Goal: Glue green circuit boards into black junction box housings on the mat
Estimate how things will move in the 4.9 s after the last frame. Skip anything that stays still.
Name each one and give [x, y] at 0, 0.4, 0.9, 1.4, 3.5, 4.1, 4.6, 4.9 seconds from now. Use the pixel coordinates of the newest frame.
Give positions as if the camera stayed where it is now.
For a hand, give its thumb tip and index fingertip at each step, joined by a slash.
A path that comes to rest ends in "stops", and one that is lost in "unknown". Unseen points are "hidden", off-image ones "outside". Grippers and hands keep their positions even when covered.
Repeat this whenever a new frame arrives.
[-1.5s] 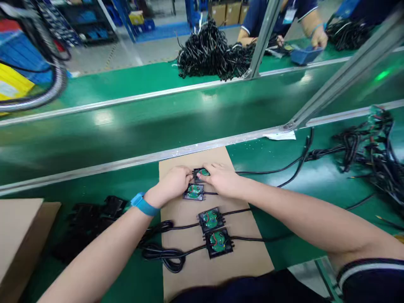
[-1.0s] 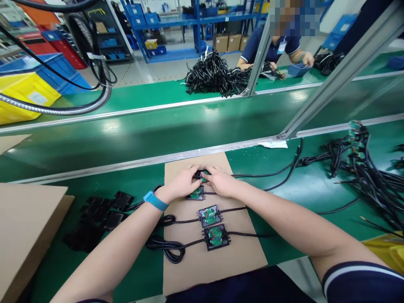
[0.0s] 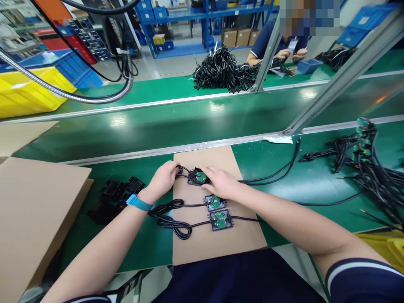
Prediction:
pair of wired junction boxes: [198, 177] [195, 178] [197, 162] [159, 133] [122, 140] stops
pair of wired junction boxes: [218, 211] [218, 211] [218, 211] [218, 211] [199, 177] [174, 137] [168, 134] [168, 134]
white glue tube: [280, 140] [280, 140] [280, 140] [280, 140] [280, 140] [274, 140] [270, 140] hidden
left hand: [178, 168]/[182, 168] [175, 179]/[176, 170] [170, 164]/[177, 149] [139, 131]/[140, 123] [166, 174]/[167, 174] [160, 134]/[159, 134] [179, 158]/[179, 154] [175, 226]/[174, 213]
right hand: [203, 186]/[199, 168] [197, 186]/[195, 172] [200, 171]/[194, 153] [207, 118]/[210, 118] unknown

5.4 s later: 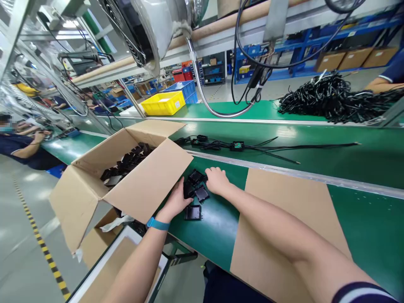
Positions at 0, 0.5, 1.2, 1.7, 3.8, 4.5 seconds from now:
black plastic housing: hidden hidden [275, 186] [275, 189] [284, 178] [284, 178]
black plastic housing: [188, 190] [182, 191] [236, 214] [279, 247] hidden [308, 255]
left hand: [191, 197]/[184, 177] [186, 194]/[178, 179] [236, 218]/[234, 198] [285, 250]/[272, 221] [353, 229]/[370, 205] unknown
right hand: [209, 181]/[206, 175] [190, 180]/[190, 173] [281, 193]/[282, 188] [272, 190]/[274, 187] unknown

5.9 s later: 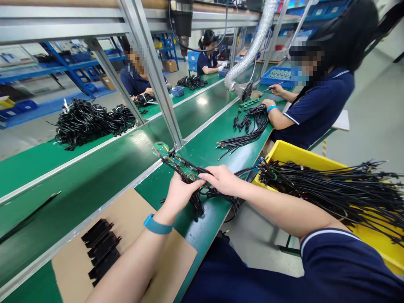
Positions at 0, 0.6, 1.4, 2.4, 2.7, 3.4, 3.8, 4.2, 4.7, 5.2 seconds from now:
round green circuit board with cables: hidden hidden hidden [109, 263] [116, 246] stops
round green circuit board with cables: hidden hidden hidden [120, 270] [123, 260] [127, 259] hidden hidden hidden [125, 261]
round green circuit board with cables: [178, 164] [169, 158] hidden [122, 287] [127, 279] [128, 277] [134, 280] [130, 280] [125, 281] [124, 281]
round green circuit board with cables: hidden hidden hidden outside outside [129, 302] stops
left hand: [205, 181]/[193, 172] [192, 167]/[191, 173] [17, 300]/[33, 271] [80, 292]/[79, 301] outside outside outside outside outside outside
right hand: [200, 174]/[207, 181] [216, 174]/[218, 173] [190, 191]/[195, 185] [96, 257]/[116, 243] [106, 261]/[120, 247] [101, 262]/[108, 246] outside outside/[84, 292] [96, 288]/[95, 270] [137, 220]/[139, 218]

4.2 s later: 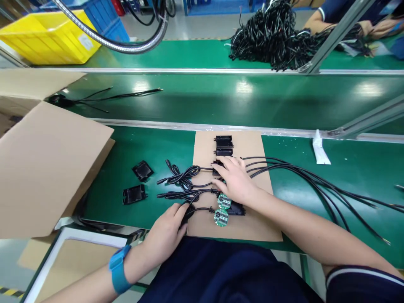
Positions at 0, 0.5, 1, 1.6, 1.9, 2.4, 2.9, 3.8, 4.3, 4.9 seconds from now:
round green circuit board with cables: [232, 162] [231, 161] [230, 161] [227, 154] [224, 139] stops
round green circuit board with cables: hidden hidden [228, 174] [228, 174] [228, 174] [228, 174] [229, 173] [229, 148] stops
round green circuit board with cables: [226, 188] [227, 186] [227, 186] [227, 186] [227, 186] [227, 186] [227, 186] [230, 184] [232, 167] [231, 168]
left hand: [182, 220]/[189, 204] [185, 219]/[192, 206] [196, 160]/[193, 156] [230, 154]/[226, 152] [225, 141]/[225, 135] [230, 150]/[228, 145] [233, 173]/[231, 169] [232, 189]/[229, 185] [234, 166]/[234, 155] [191, 185]/[199, 182]
right hand: [212, 178]/[211, 167] [223, 175]/[222, 162] [252, 158]/[253, 158] [244, 150]/[247, 156] [260, 144]/[272, 149] [284, 152]/[285, 148] [244, 163]/[248, 163] [240, 175]/[244, 174] [250, 177]/[251, 169] [254, 182]/[250, 177]

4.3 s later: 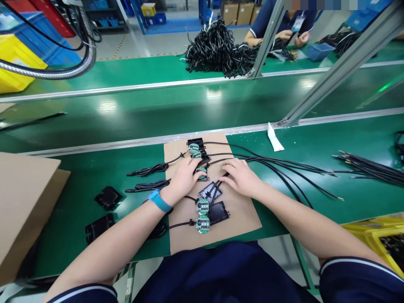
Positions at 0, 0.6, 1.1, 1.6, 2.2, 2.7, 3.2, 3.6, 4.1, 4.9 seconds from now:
white glue tube: [275, 139] [275, 139] [275, 139] [275, 139] [275, 139] [275, 139] [271, 131] [216, 162] [196, 176] [210, 113]
round green circuit board with cables: [194, 149] [194, 149] [194, 149] [194, 149] [194, 149] [194, 149] [194, 149] [194, 149] [194, 149] [193, 141]
round green circuit board with cables: [203, 206] [203, 206] [202, 207] [200, 204] [200, 194] [215, 186] [210, 188] stops
left hand: [205, 171]/[203, 160] [162, 201]/[172, 195] [178, 195]/[186, 188] [203, 206]/[198, 203] [205, 201]/[199, 194] [213, 189]/[214, 181] [191, 220]/[192, 206] [215, 190]/[210, 176] [203, 183]/[205, 190] [184, 147]/[185, 147]
right hand: [221, 178]/[221, 170] [226, 182]/[223, 177] [228, 180]/[225, 175] [224, 184]/[226, 179] [233, 188]/[237, 187] [228, 181]/[228, 174] [269, 136]/[273, 135] [215, 161]/[221, 161] [211, 179]/[207, 170] [201, 118]/[204, 120]

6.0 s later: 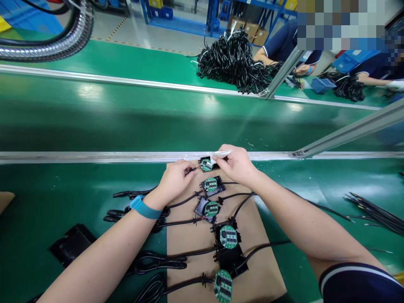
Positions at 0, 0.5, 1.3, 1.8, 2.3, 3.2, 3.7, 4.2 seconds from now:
white glue tube: [220, 156] [212, 156] [217, 160] [226, 170] [201, 177] [203, 184] [200, 185] [204, 184]
left hand: [195, 172]/[196, 170] [195, 172]/[196, 171] [194, 173]/[196, 170] [197, 189]/[196, 181] [193, 199]/[196, 198] [191, 198]/[195, 197] stops
right hand: [216, 156]/[219, 164] [207, 157]/[210, 163] [214, 160]/[216, 165] [220, 168]/[226, 176] [207, 176]/[208, 180] [208, 180]/[211, 186] stops

